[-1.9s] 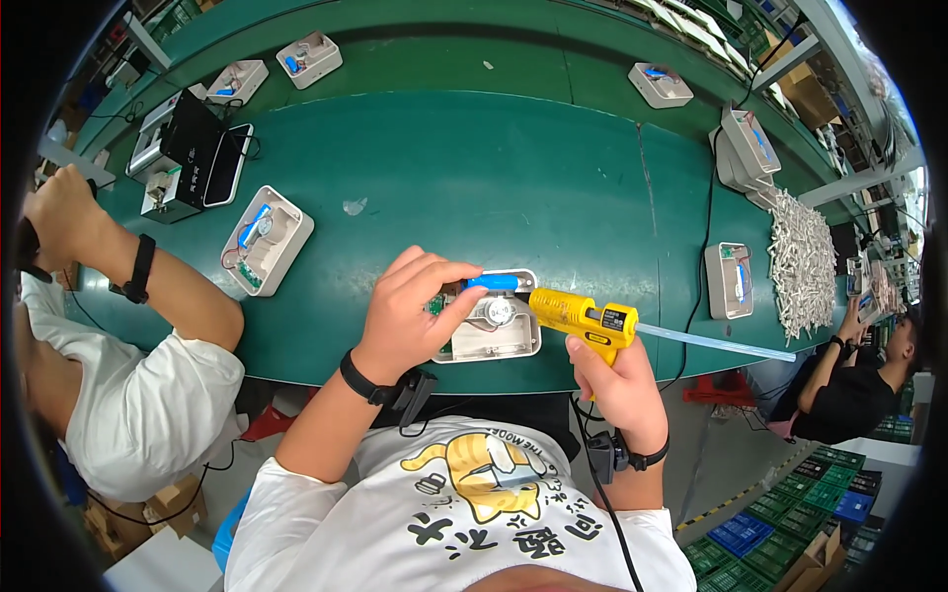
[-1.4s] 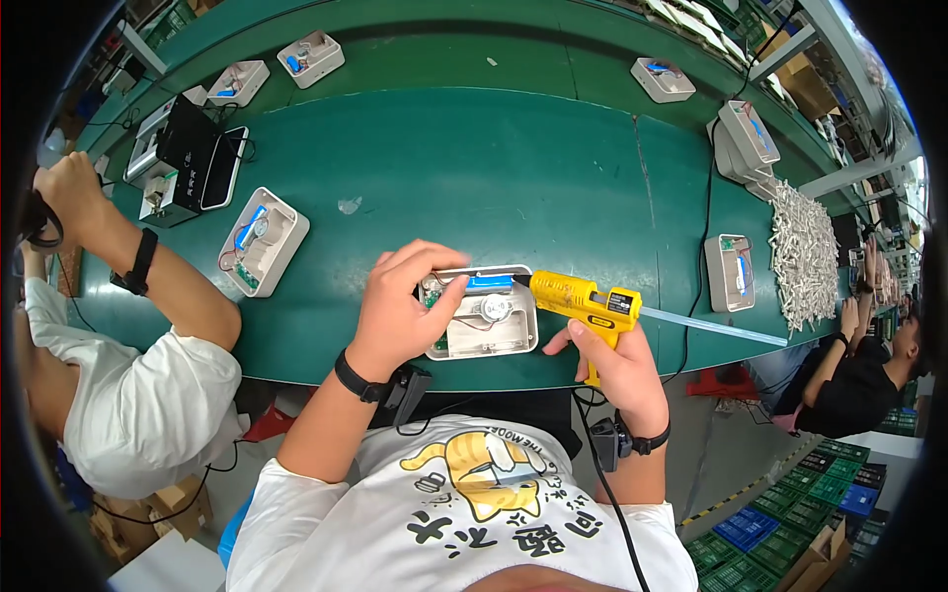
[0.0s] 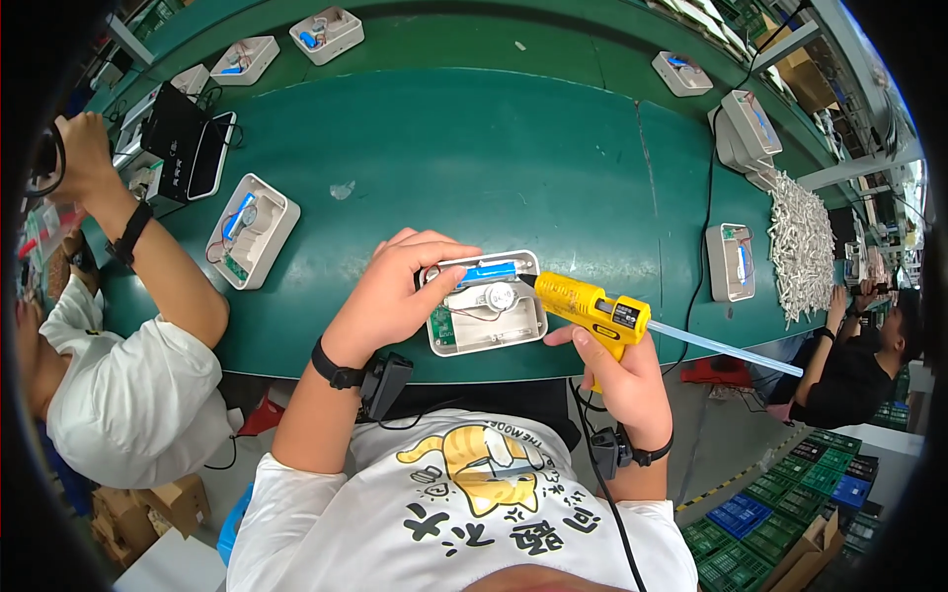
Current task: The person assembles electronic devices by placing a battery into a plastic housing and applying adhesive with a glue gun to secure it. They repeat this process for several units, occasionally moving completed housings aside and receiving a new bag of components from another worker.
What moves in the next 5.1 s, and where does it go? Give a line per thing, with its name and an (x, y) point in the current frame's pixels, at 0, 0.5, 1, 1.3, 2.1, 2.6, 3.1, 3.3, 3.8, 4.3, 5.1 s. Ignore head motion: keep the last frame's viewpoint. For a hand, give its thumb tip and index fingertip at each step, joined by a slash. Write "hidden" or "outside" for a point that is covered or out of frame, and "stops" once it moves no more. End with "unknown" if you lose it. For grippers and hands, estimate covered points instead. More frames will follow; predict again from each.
yellow hot glue gun: (594, 308) (543, 301) (540, 292) (639, 288) (652, 283) (658, 286) (671, 282) (665, 293) (657, 298) (548, 327) (608, 333)
white plastic housing: (486, 303) (484, 306) (486, 307) (475, 299) (641, 30) stops
white plastic housing: (327, 34) (327, 34) (327, 34) (327, 34) (368, 24) (412, 36) (498, 333) stops
blue cylindrical battery: (487, 272) (487, 271) (487, 271) (464, 262) (574, 8) (574, 8) hidden hidden hidden hidden hidden
blue cylindrical battery: (308, 38) (308, 38) (308, 38) (308, 38) (308, 38) (308, 38) (308, 38) (308, 38) (530, 305) (490, 245) (499, 276)
left hand: (459, 275)/(476, 259) (453, 282)/(480, 255) (440, 287)/(474, 256) (408, 256)/(438, 233) (376, 56)/(367, 23) (404, 62)/(385, 58) (475, 327)/(459, 318) (468, 297)/(452, 299) (471, 305)/(462, 297) (467, 286)/(450, 290) (476, 296)/(481, 280)
right hand: (576, 328)/(566, 309) (530, 333)/(522, 324) (526, 319)/(514, 306) (617, 311)/(597, 302) (642, 298)/(628, 295) (647, 303)/(632, 300) (657, 304)/(642, 295) (652, 314)/(639, 304) (637, 329)/(629, 319) (537, 352)/(526, 330) (593, 362)/(586, 351)

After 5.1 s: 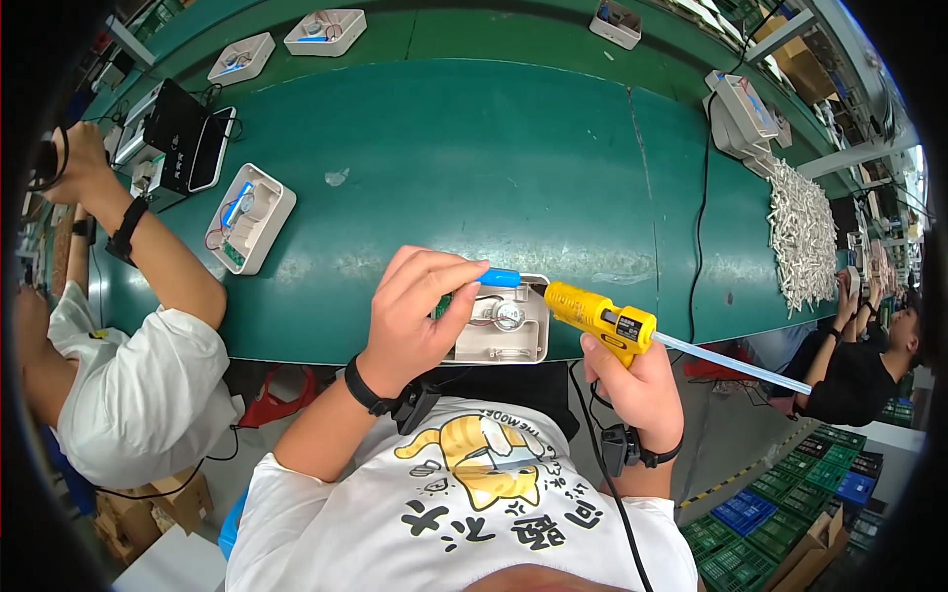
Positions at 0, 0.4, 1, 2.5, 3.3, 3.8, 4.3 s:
yellow hot glue gun: (600, 318) (600, 325) (600, 312) (557, 314) (619, 299) (649, 281) (650, 281)
white plastic housing: (493, 320) (493, 320) (493, 320) (495, 316) (473, 319) (641, 27) (641, 27)
white plastic housing: (326, 31) (326, 31) (326, 31) (326, 31) (326, 31) (326, 31) (436, 8)
blue cylindrical battery: (493, 277) (502, 287) (499, 289) (503, 283) (482, 281) (542, 25) (542, 25)
blue cylindrical battery: (313, 38) (313, 38) (313, 38) (313, 38) (313, 38) (313, 38) (418, 1)
left hand: (473, 283)/(477, 268) (482, 295)/(492, 279) (483, 288)/(491, 267) (471, 287)/(496, 268) (424, 276)/(458, 248) (440, 83)/(447, 51) (432, 41)/(401, 26)
right hand: (585, 346)/(579, 335) (586, 350)/(581, 338) (586, 334)/(574, 314) (545, 341)/(536, 323) (597, 318)/(581, 304) (637, 295)/(622, 293) (637, 295)/(621, 292)

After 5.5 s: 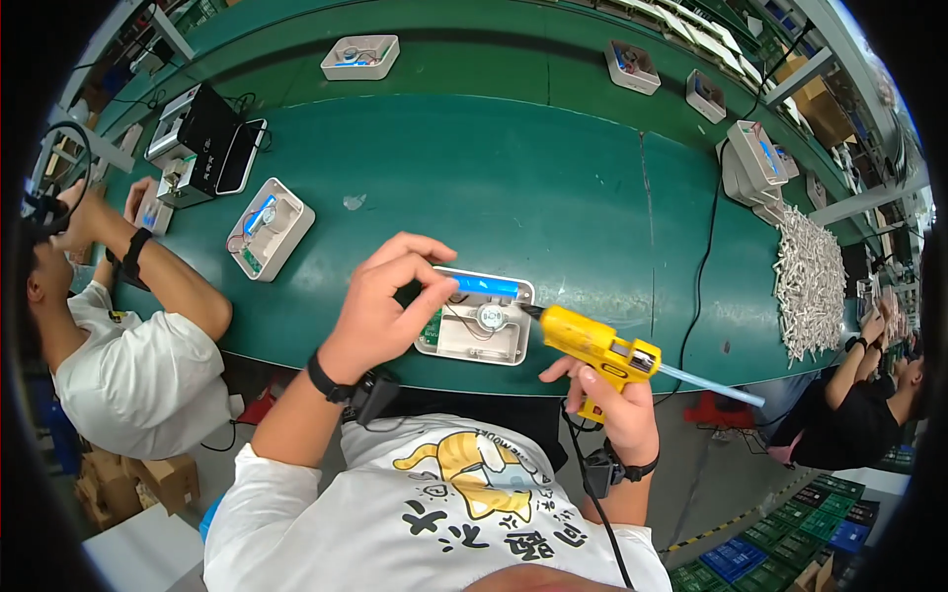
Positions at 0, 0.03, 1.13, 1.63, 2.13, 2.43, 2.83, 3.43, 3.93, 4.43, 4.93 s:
yellow hot glue gun: (598, 345) (588, 343) (579, 325) (590, 335) (586, 317) (582, 334) (580, 336) (531, 324) (534, 314) (666, 326) (659, 319)
white plastic housing: (476, 318) (476, 318) (476, 318) (476, 318) (477, 319) (473, 319) (472, 319) (466, 318) (460, 315) (484, 271) (632, 77)
white plastic housing: (360, 58) (360, 58) (360, 58) (360, 58) (360, 58) (360, 58) (360, 58) (360, 58) (360, 58) (360, 58) (453, 53)
blue cylindrical battery: (484, 284) (481, 274) (463, 278) (481, 295) (487, 295) (484, 293) (486, 294) (475, 291) (475, 291) (489, 249) (618, 59)
blue cylindrical battery: (353, 64) (353, 64) (353, 64) (353, 64) (353, 64) (353, 64) (353, 64) (353, 64) (353, 64) (353, 64) (445, 58)
left hand: (450, 288)/(444, 287) (451, 285)/(445, 286) (460, 286)/(454, 278) (470, 300)/(473, 288) (470, 287)/(478, 272) (467, 287)/(476, 274) (469, 290)/(481, 277) (439, 300)/(478, 274) (442, 297)/(476, 275) (452, 236)/(472, 228) (469, 90)/(446, 59)
right hand: (586, 362)/(571, 354) (577, 363)/(562, 355) (560, 350)/(557, 348) (576, 361)/(567, 352) (570, 341)/(561, 333) (564, 354)/(559, 347) (563, 360)/(557, 354) (515, 348)/(510, 341) (516, 338)/(512, 324) (657, 342)/(639, 340) (649, 331)/(630, 328)

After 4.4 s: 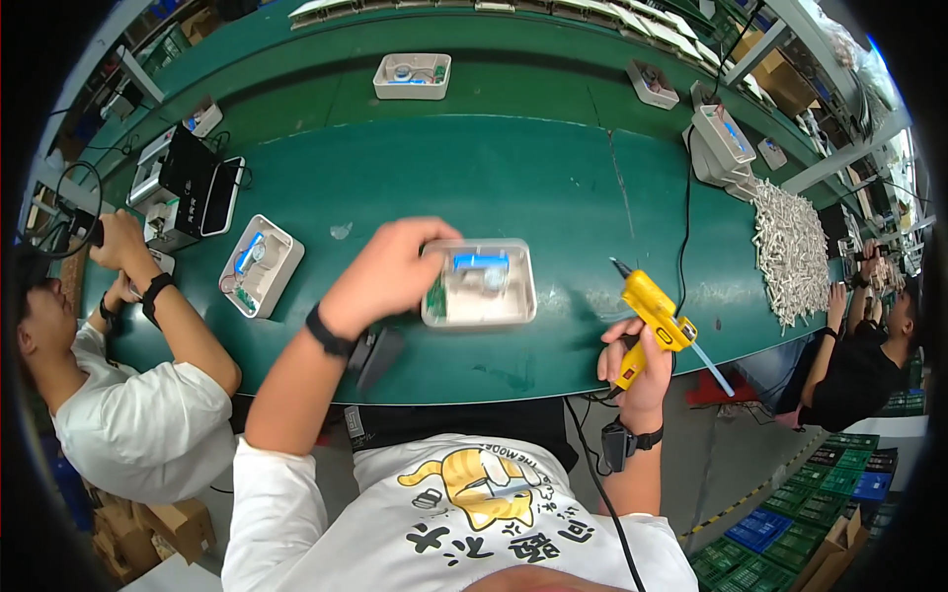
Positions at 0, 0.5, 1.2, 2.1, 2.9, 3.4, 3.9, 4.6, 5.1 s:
yellow hot glue gun: (656, 312) (649, 307) (649, 308) (630, 335) (523, 343) (575, 354) (579, 358) (590, 354) (579, 358)
white plastic housing: (478, 283) (596, 81) stops
white plastic housing: (412, 75) (419, 75) (493, 248) (480, 354) stops
blue cylindrical battery: (480, 262) (580, 66) (580, 66) (580, 66) hidden hidden hidden hidden hidden
blue cylindrical battery: (403, 81) (411, 82) (500, 222) (491, 327) (455, 280) (478, 317) (487, 323) (495, 330) (494, 332)
left hand: (440, 253)/(458, 244) (438, 109)/(413, 81) (469, 287)/(475, 208) (461, 336)/(460, 323) (441, 294)/(439, 274) (461, 326)/(465, 307) (468, 331)/(463, 319) (471, 336)/(479, 322) (470, 327)/(474, 314)
right hand: (650, 329)/(632, 329) (640, 319)/(622, 319) (640, 320)/(622, 320) (616, 360)/(603, 354) (515, 373)/(508, 361) (562, 377)/(557, 374) (566, 383)/(560, 376) (577, 375)/(566, 349) (568, 383)/(566, 367)

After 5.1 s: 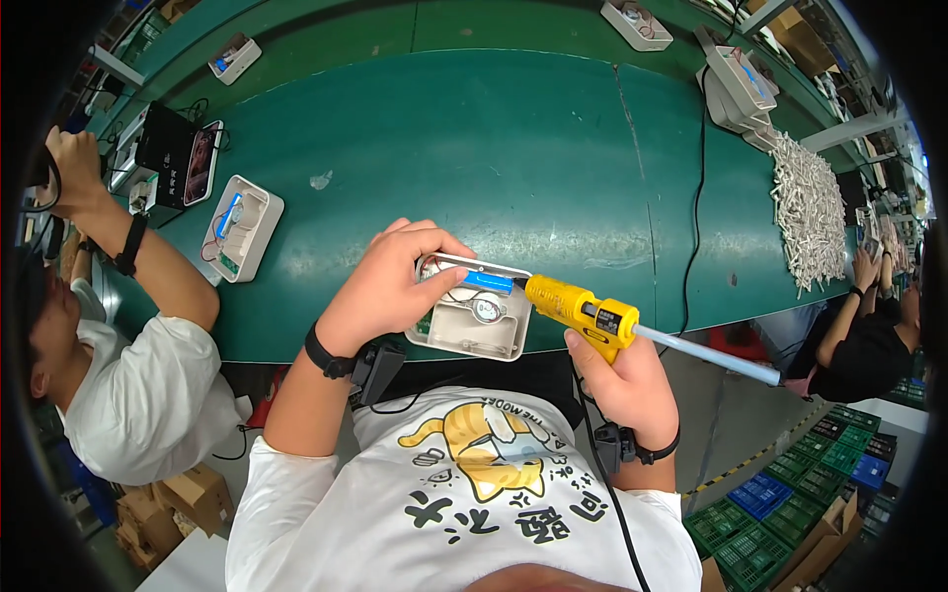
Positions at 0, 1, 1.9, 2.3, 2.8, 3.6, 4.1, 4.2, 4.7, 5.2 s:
yellow hot glue gun: (582, 311) (560, 319) (539, 299) (664, 250) (659, 250) (652, 258) (669, 255) (664, 249) (662, 252) (523, 295)
white plastic housing: (470, 308) (466, 312) (452, 311) (421, 247) outside stops
white plastic housing: (234, 58) (234, 58) (234, 58) (234, 58) (234, 58) (295, 28) (436, 234) (422, 288) (439, 305) (439, 305)
blue cylindrical battery: (486, 281) (477, 283) (460, 283) (435, 217) outside stops
blue cylindrical battery: (221, 64) (221, 64) (221, 64) (221, 64) (221, 64) (320, 128) (420, 200) (412, 258) (423, 280) (378, 229)
left hand: (460, 276)/(465, 262) (442, 289)/(460, 269) (425, 299)/(453, 268) (389, 226)/(411, 202) (383, 64)/(364, 36) (310, 45)/(293, 42) (431, 276)/(407, 260) (429, 325)/(409, 307) (431, 280)/(422, 268) (401, 252)/(396, 243)
right hand: (569, 339)/(567, 321) (543, 344)/(532, 340) (528, 327)/(522, 312) (647, 266)/(628, 265) (646, 264)/(631, 261) (635, 271)/(620, 267) (656, 267)/(638, 261) (655, 262)/(638, 258) (648, 261)/(634, 256) (521, 315)/(507, 310)

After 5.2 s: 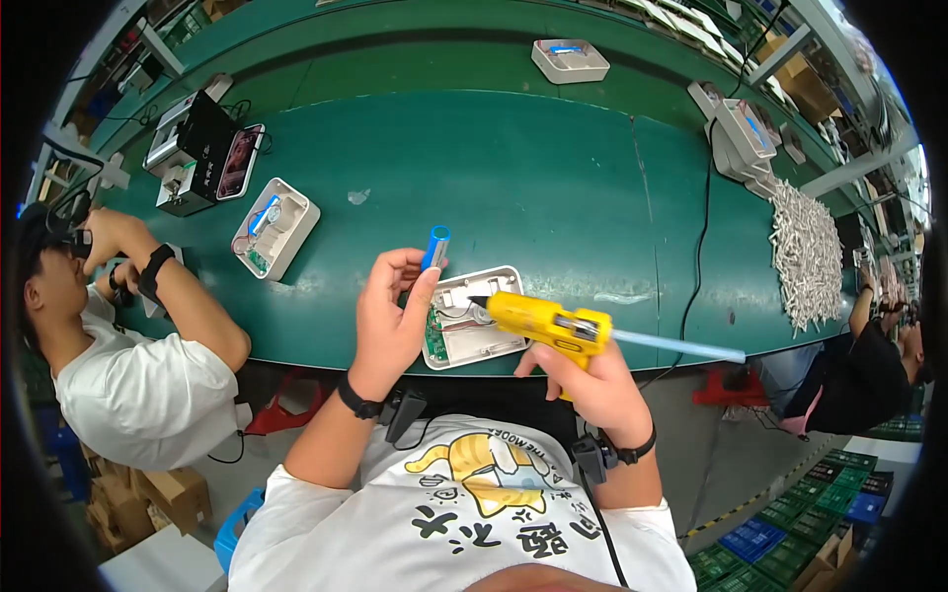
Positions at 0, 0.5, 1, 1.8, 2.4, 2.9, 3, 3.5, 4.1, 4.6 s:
yellow hot glue gun: (550, 323) (526, 313) (580, 323) (586, 322) (589, 337) (592, 340) (597, 336) (536, 331) (527, 320) (652, 288)
white plastic housing: (474, 318) (474, 318) (474, 318) (474, 318) (481, 330) (481, 330) (481, 329) (478, 329) (473, 329) (461, 246)
blue cylindrical battery: (436, 249) (435, 260) (463, 294) (473, 296) (482, 298) (478, 297) (477, 295) (449, 294) (449, 294) (461, 222)
left hand: (439, 275)/(434, 266) (438, 279)/(431, 260) (462, 303)/(460, 285) (461, 300)/(454, 290) (465, 301)/(469, 288) (461, 303)/(472, 287) (459, 300)/(474, 283) (438, 311)/(475, 285) (424, 316)/(467, 284) (414, 241)/(433, 222)
right hand: (547, 340)/(533, 336) (519, 346)/(513, 340) (564, 348)/(558, 344) (572, 344)/(562, 327) (575, 350)/(569, 349) (574, 363)/(570, 342) (576, 356)/(571, 333) (524, 358)/(518, 348) (512, 348)/(508, 333) (638, 305)/(622, 302)

